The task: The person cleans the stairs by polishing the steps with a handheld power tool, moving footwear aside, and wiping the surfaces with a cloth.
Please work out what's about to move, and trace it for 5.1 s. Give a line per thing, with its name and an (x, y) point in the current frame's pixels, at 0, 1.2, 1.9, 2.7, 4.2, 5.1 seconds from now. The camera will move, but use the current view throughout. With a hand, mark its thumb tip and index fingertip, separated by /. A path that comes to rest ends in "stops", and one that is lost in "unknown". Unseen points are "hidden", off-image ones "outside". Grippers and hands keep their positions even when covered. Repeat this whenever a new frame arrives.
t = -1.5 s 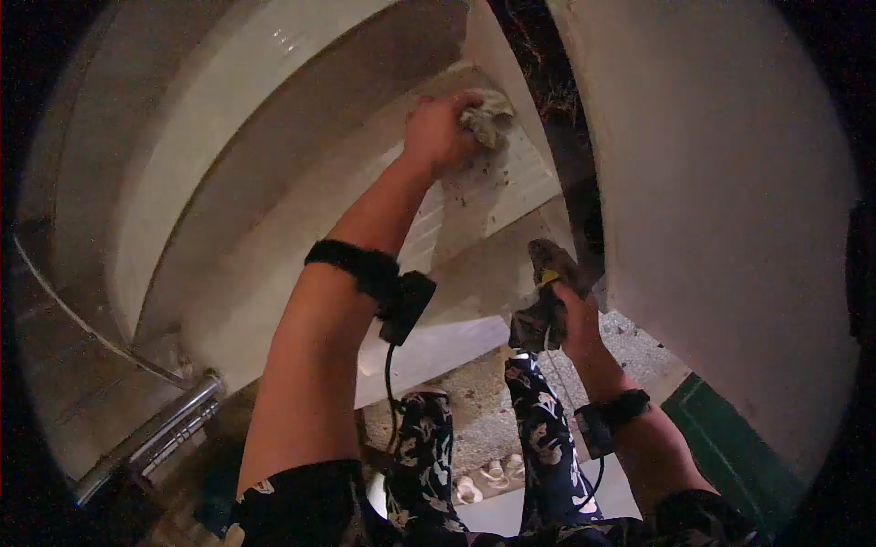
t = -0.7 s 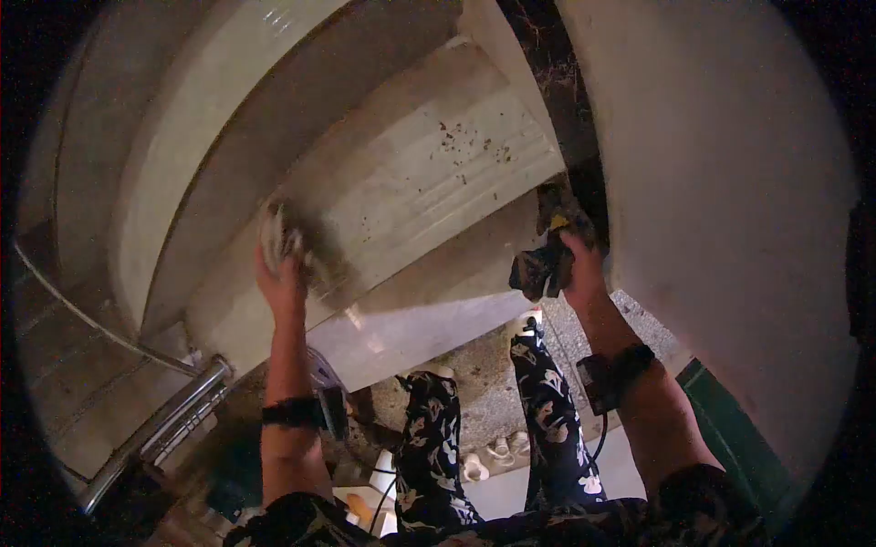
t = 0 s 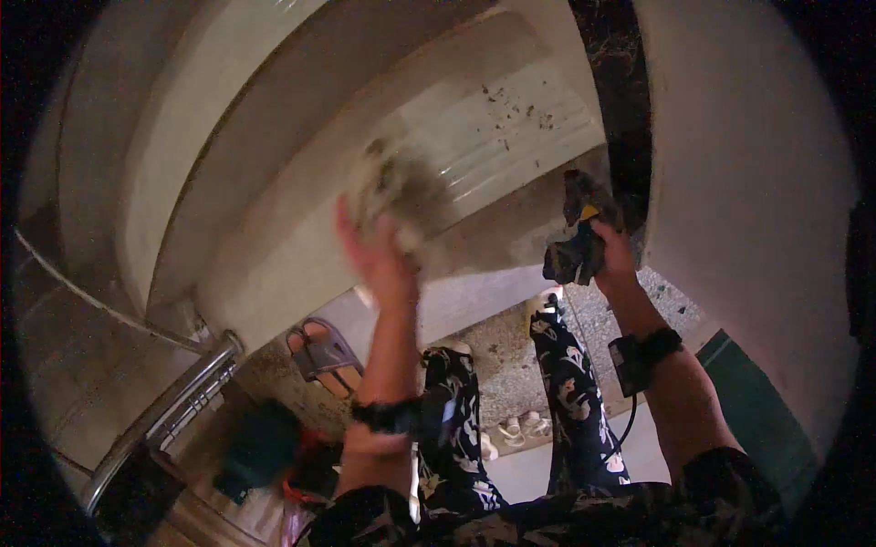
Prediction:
crumpled off-white cloth: (387, 189) (412, 222) (516, 84) (587, 114) (579, 155) (445, 139)
dark brown rag with yellow patch: (579, 230) (584, 265) (488, 255) stops
left hand: (388, 218)/(347, 197) (438, 240)/(409, 214) (502, 99)/(518, 64) (584, 137)/(586, 104) (577, 190)/(583, 168) (444, 153)/(437, 116)
right hand: (596, 222)/(595, 207) (600, 264)/(593, 244) (573, 168)/(546, 168) (595, 169)/(584, 168) (584, 203)/(579, 206) (548, 176)/(531, 176)

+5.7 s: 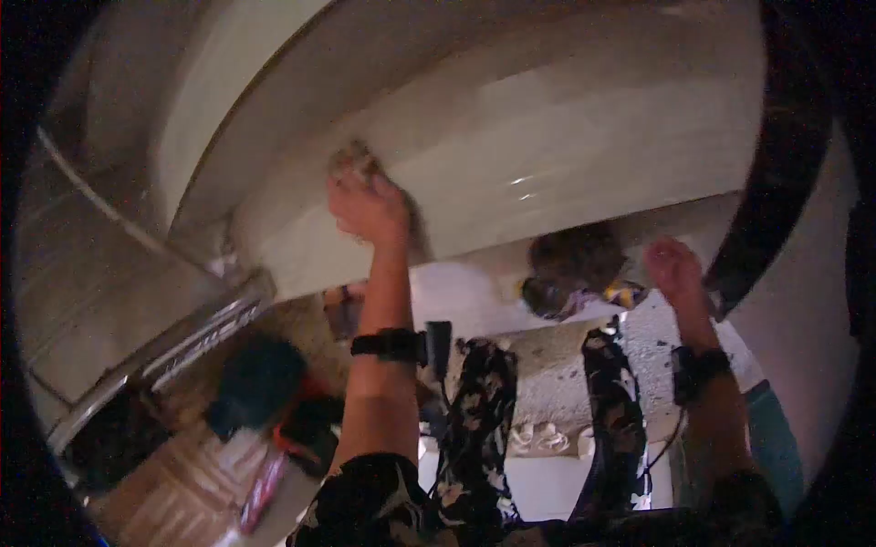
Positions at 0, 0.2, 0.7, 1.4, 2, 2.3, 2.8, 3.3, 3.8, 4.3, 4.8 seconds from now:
crumpled off-white cloth: (356, 167) (509, 52) (702, 246) (381, 265) (408, 308) (513, 275) (607, 316) (443, 316) (510, 222) (563, 209) (622, 195)
dark brown rag with yellow patch: (578, 271) (578, 271) (578, 271) (578, 271) (561, 262) (583, 251) (668, 255) (665, 232) (665, 232) (688, 174) (707, 215)
left hand: (371, 177)/(344, 167) (540, 64)/(518, 27) (708, 276)/(729, 255) (395, 264)/(387, 263) (433, 309)/(419, 297) (525, 287)/(512, 274) (630, 335)/(627, 299) (455, 313)/(437, 307) (521, 234)/(507, 215) (571, 217)/(554, 199) (638, 213)/(634, 189)
right hand: (668, 246)/(659, 244) (680, 224)/(670, 217) (705, 245)/(695, 233) (596, 250)/(595, 262) (567, 257)/(588, 247) (613, 247)/(625, 239) (667, 286)/(662, 284) (690, 248)/(681, 267) (626, 326)/(625, 346) (679, 197)/(682, 195) (717, 240)/(717, 246)

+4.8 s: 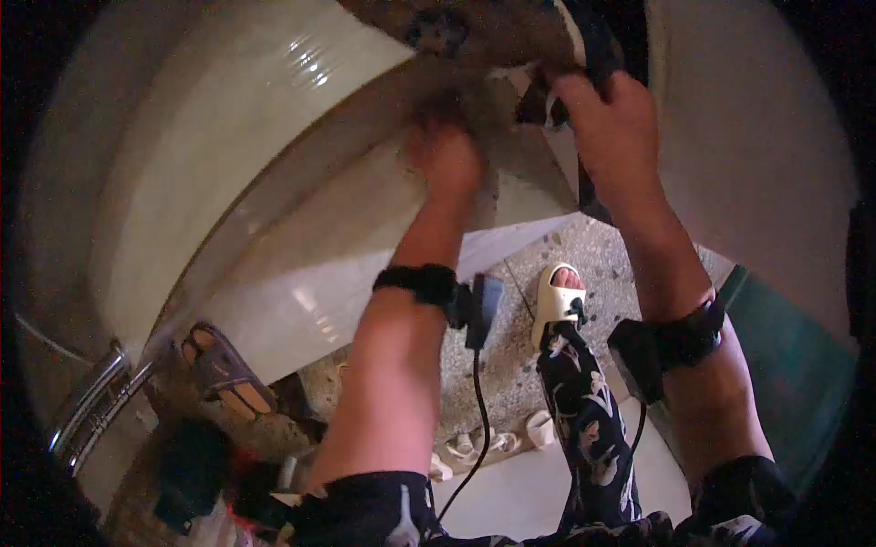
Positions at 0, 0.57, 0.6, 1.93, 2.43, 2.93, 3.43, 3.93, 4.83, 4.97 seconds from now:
crumpled off-white cloth: (435, 126) (472, 151) (472, 135) (513, 164) (435, 173) (517, 251) (430, 260) (345, 312) (264, 370) (311, 358)
dark brown rag with yellow patch: (506, 34) (500, 25) (501, 26) (522, 106) stops
left hand: (466, 141)/(450, 113) (508, 153)/(499, 125) (506, 152)/(497, 125) (534, 193)/(554, 181) (438, 201)/(447, 171) (514, 270)/(524, 255) (433, 277)/(427, 256) (326, 301)/(313, 273) (288, 364)/(279, 356) (330, 356)/(318, 344)
right hand: (561, 81)/(573, 101) (559, 62)/(560, 83) (559, 62)/(558, 82) (578, 238)/(578, 258) (511, 282)/(505, 278) (502, 258)/(490, 245) (489, 253)/(470, 262) (483, 271)/(478, 280) (413, 328)/(410, 326) (407, 336)/(406, 327)

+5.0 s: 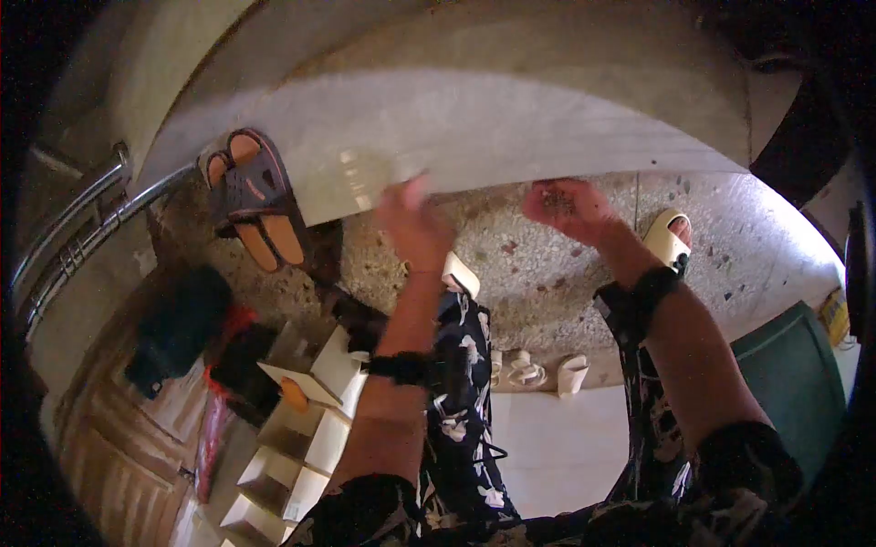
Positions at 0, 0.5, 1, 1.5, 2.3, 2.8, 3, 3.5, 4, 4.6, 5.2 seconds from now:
crumpled off-white cloth: (401, 196) (705, 165) (551, 5) (732, 198) hidden (711, 136) hidden hidden hidden hidden hidden
dark brown rag with yellow patch: (760, 34) (760, 34) (760, 34) (760, 34) hidden (603, 66) hidden (751, 18) hidden outside hidden
left hand: (428, 202)/(420, 179) (695, 195)/(704, 180) (573, 13)/outside (726, 218)/(725, 212) unknown
right hand: (540, 210)/(537, 198) (681, 203)/(671, 192) (716, 177)/(713, 173) (703, 199)/(697, 190) (794, 290)/(797, 289) (734, 291)/(733, 286) (744, 322)/(739, 321) (756, 314)/(762, 306) (760, 306)/(768, 304) (757, 295)/(762, 294) (785, 284)/(775, 304)

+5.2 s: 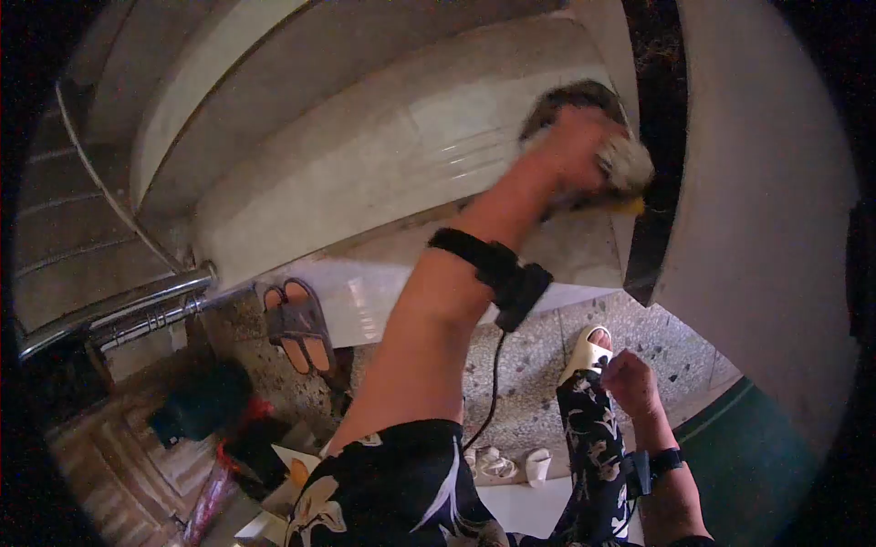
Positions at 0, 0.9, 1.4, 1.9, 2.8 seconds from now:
crumpled off-white cloth: (624, 164) (482, 247) (599, 296) (493, 353) (564, 280)
dark brown rag with yellow patch: (578, 130) (478, 238) (596, 266) (500, 344) (599, 274)
left hand: (597, 181)/(618, 141) (497, 271)/(467, 242) (578, 289)/(608, 281) (482, 374)/(498, 337) (578, 328)/(582, 321)
right hand: (623, 357)/(615, 372) (578, 367)/(584, 359) (606, 300)/(596, 298) (603, 303)/(602, 303) (640, 354)/(635, 359)

